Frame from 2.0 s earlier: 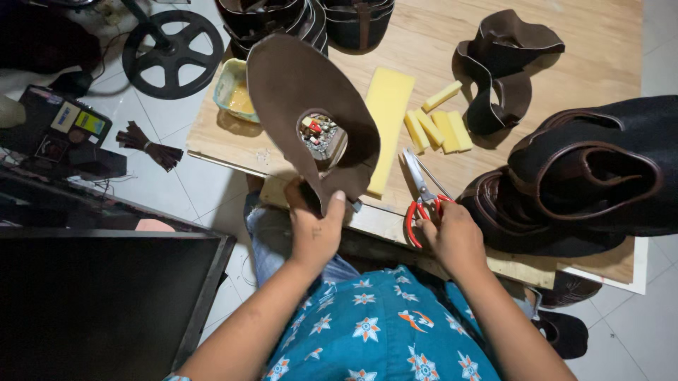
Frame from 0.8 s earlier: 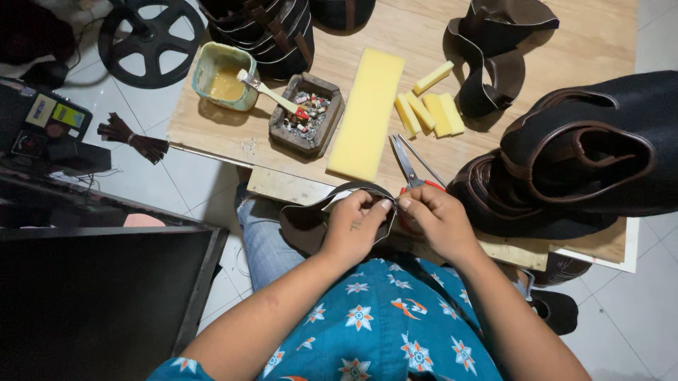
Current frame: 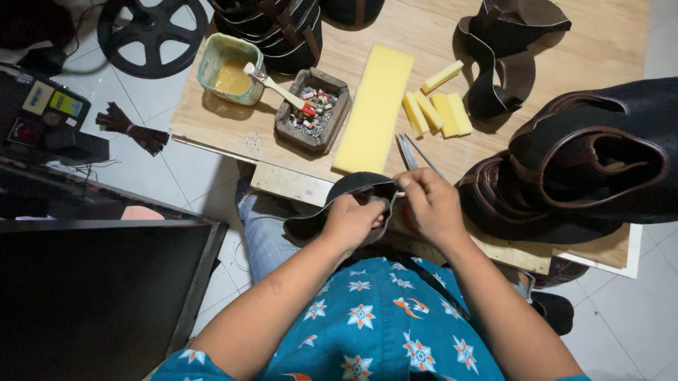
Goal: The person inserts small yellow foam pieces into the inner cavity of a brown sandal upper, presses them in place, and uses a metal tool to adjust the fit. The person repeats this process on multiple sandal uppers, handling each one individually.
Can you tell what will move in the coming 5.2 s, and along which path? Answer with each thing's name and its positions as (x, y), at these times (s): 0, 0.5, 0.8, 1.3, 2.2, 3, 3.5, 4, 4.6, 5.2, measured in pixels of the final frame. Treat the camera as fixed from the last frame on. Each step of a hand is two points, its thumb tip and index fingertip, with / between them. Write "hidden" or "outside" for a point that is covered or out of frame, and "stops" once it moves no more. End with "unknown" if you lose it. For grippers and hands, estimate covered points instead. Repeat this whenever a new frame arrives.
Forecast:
brown and black sandal upper: (339, 207) (329, 205) (333, 204) (335, 195) (337, 197) (338, 194) (340, 201) (337, 204) (345, 205) (331, 206)
small yellow foam strip: (429, 110) (429, 110) (429, 110) (424, 102) (399, 174) (399, 178) (396, 184) (392, 191) (391, 197) (381, 195)
left hand: (385, 204)/(381, 220) (379, 200)/(372, 190) (372, 187)/(370, 183) (369, 189)/(361, 163) (383, 181)/(377, 178) (389, 177)/(383, 173) (392, 190)/(390, 189) (392, 198)/(381, 205) (380, 200)/(379, 210) (373, 195)/(351, 212)
right hand: (407, 181)/(404, 179) (389, 197)/(391, 174) (398, 168)/(398, 164) (416, 126)/(428, 117) (404, 187)/(412, 180) (399, 178)/(404, 175) (396, 182)/(404, 176) (399, 194)/(400, 183) (391, 199)/(397, 195) (385, 205)/(390, 197)

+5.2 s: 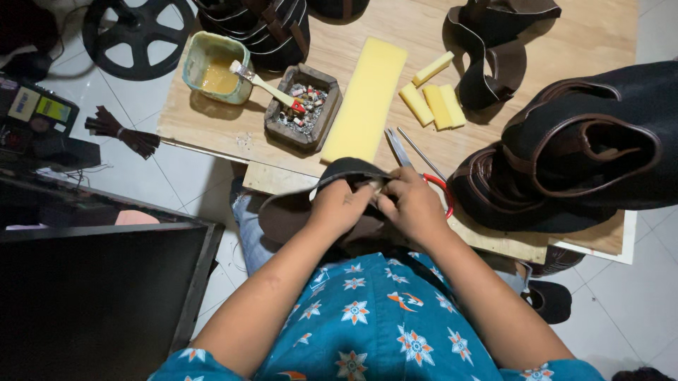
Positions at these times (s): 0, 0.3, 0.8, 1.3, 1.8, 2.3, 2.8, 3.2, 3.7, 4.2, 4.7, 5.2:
brown and black sandal upper: (326, 203) (322, 205) (320, 211) (327, 196) (340, 201) (339, 198) (342, 197) (350, 187) (405, 185) (360, 215) stops
left hand: (368, 191)/(347, 209) (367, 185)/(355, 187) (369, 199)/(364, 200) (374, 199)/(357, 211) (366, 200)/(363, 215) (362, 191)/(365, 207) (364, 187)/(359, 203) (387, 213)/(388, 200) (384, 167)/(381, 135) (358, 178)/(350, 157) (349, 182)/(348, 157) (354, 187)/(364, 164)
right hand: (380, 201)/(385, 193) (381, 189)/(379, 177) (381, 193)/(382, 180) (385, 187)/(391, 169) (378, 194)/(389, 179) (376, 192)/(374, 177) (376, 187)/(374, 168) (387, 181)/(388, 165) (416, 149)/(405, 140) (379, 181)/(384, 163) (373, 189)/(367, 170) (373, 184)/(367, 184)

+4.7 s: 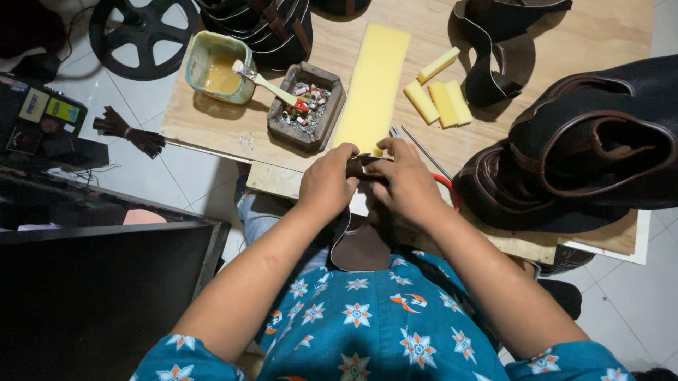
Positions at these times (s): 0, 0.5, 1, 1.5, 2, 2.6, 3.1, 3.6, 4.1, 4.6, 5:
left hand: (353, 181)/(352, 156) (358, 186)/(368, 163) (354, 182)/(352, 181) (354, 176)/(354, 176) (357, 174)/(358, 170) (362, 168)/(361, 147) (365, 168)/(362, 154) (361, 164)/(360, 157) (362, 173)/(362, 155) (359, 167)/(358, 157) (358, 174)/(360, 163)
right hand: (377, 188)/(371, 169) (377, 183)/(372, 182) (377, 177)/(365, 170) (374, 179)/(370, 167) (374, 169)/(376, 161) (369, 164)/(377, 157) (388, 178)/(387, 154) (385, 184)/(384, 160) (389, 184)/(387, 163) (398, 181)/(400, 163) (391, 193)/(390, 174)

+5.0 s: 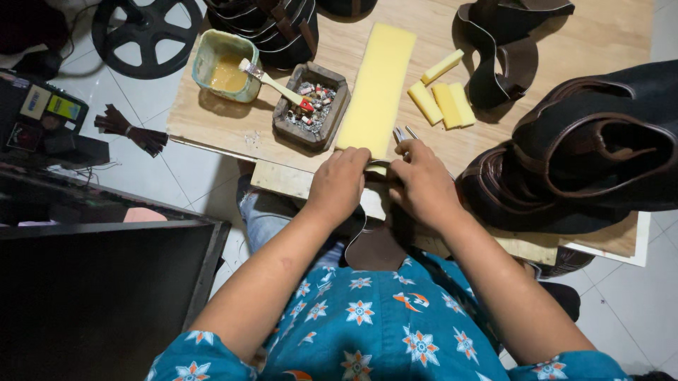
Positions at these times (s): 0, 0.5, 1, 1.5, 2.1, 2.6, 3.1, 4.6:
thin metal rod tool: (412, 133) (412, 133) (412, 133) (412, 133) (412, 135) (415, 135) hidden (404, 161)
left hand: (361, 174)/(364, 163) (363, 178)/(367, 167) (364, 185)/(368, 168) (370, 185)/(377, 178) (370, 182)/(376, 175) (370, 181)/(378, 171) (362, 180)/(370, 142) (363, 176)/(365, 173)
right hand: (393, 193)/(393, 175) (390, 193)/(389, 173) (415, 156)/(417, 140) (429, 149)/(431, 139) (423, 139)/(430, 128) (427, 141)/(435, 129) (408, 147)/(413, 144) (390, 179)/(392, 172)

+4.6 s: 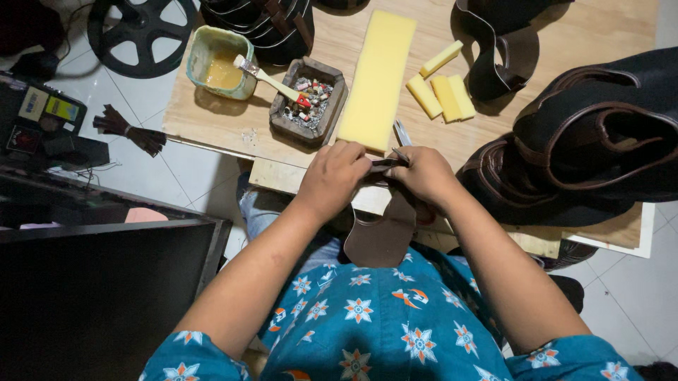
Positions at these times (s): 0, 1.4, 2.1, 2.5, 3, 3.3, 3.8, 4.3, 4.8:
brown and black sandal upper: (383, 215) (368, 183) (342, 171) (362, 192) (344, 196) (345, 195) (345, 197) (349, 206) (363, 211)
thin metal rod tool: (400, 157) hidden hidden hidden hidden hidden (469, 184) (437, 191) (447, 190)
left hand: (362, 172)/(364, 169) (354, 144)/(339, 117) (352, 163)/(360, 154) (322, 178)/(320, 177) (400, 175)/(390, 175) (391, 176)/(390, 179) (391, 174)/(391, 180) (395, 178)/(398, 178) (401, 163)/(407, 159)
right hand: (390, 175)/(392, 167) (403, 148)/(403, 144) (387, 180)/(388, 181) (422, 191)/(437, 186) (402, 201)/(414, 194) (408, 176)/(418, 170) (456, 174)/(452, 175) (423, 184)/(423, 185) (434, 186)/(428, 187)

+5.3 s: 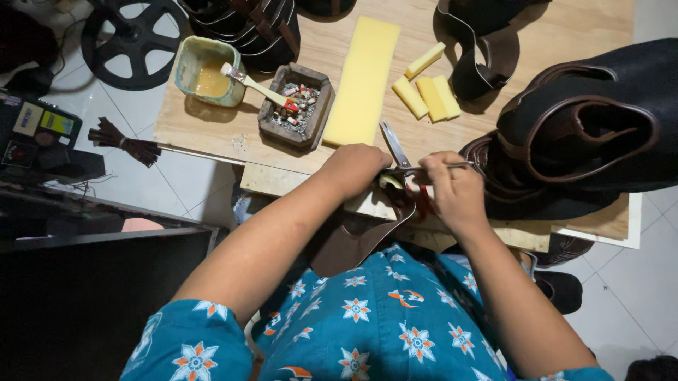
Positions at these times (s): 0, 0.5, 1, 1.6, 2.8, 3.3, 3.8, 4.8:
brown and black sandal upper: (362, 222) (359, 223) (359, 219) (402, 88) (399, 150) (412, 154) (427, 157) (327, 277)
thin metal rod tool: (434, 167) (402, 171) (403, 169) (463, 144) hidden hidden hidden hidden
left hand: (378, 169)/(381, 169) (369, 181)/(374, 171) (378, 180)/(379, 169) (419, 245)/(414, 224) (347, 189)/(324, 159) (356, 171)/(360, 162) (356, 216)/(354, 171) (382, 280)/(362, 222)
right hand: (436, 159)/(425, 165) (393, 198)/(398, 181) (395, 179)/(408, 174) (423, 146)/(429, 143) (396, 173)/(392, 176) (381, 173)/(385, 197) (409, 167)/(410, 186) (370, 228)/(376, 213)

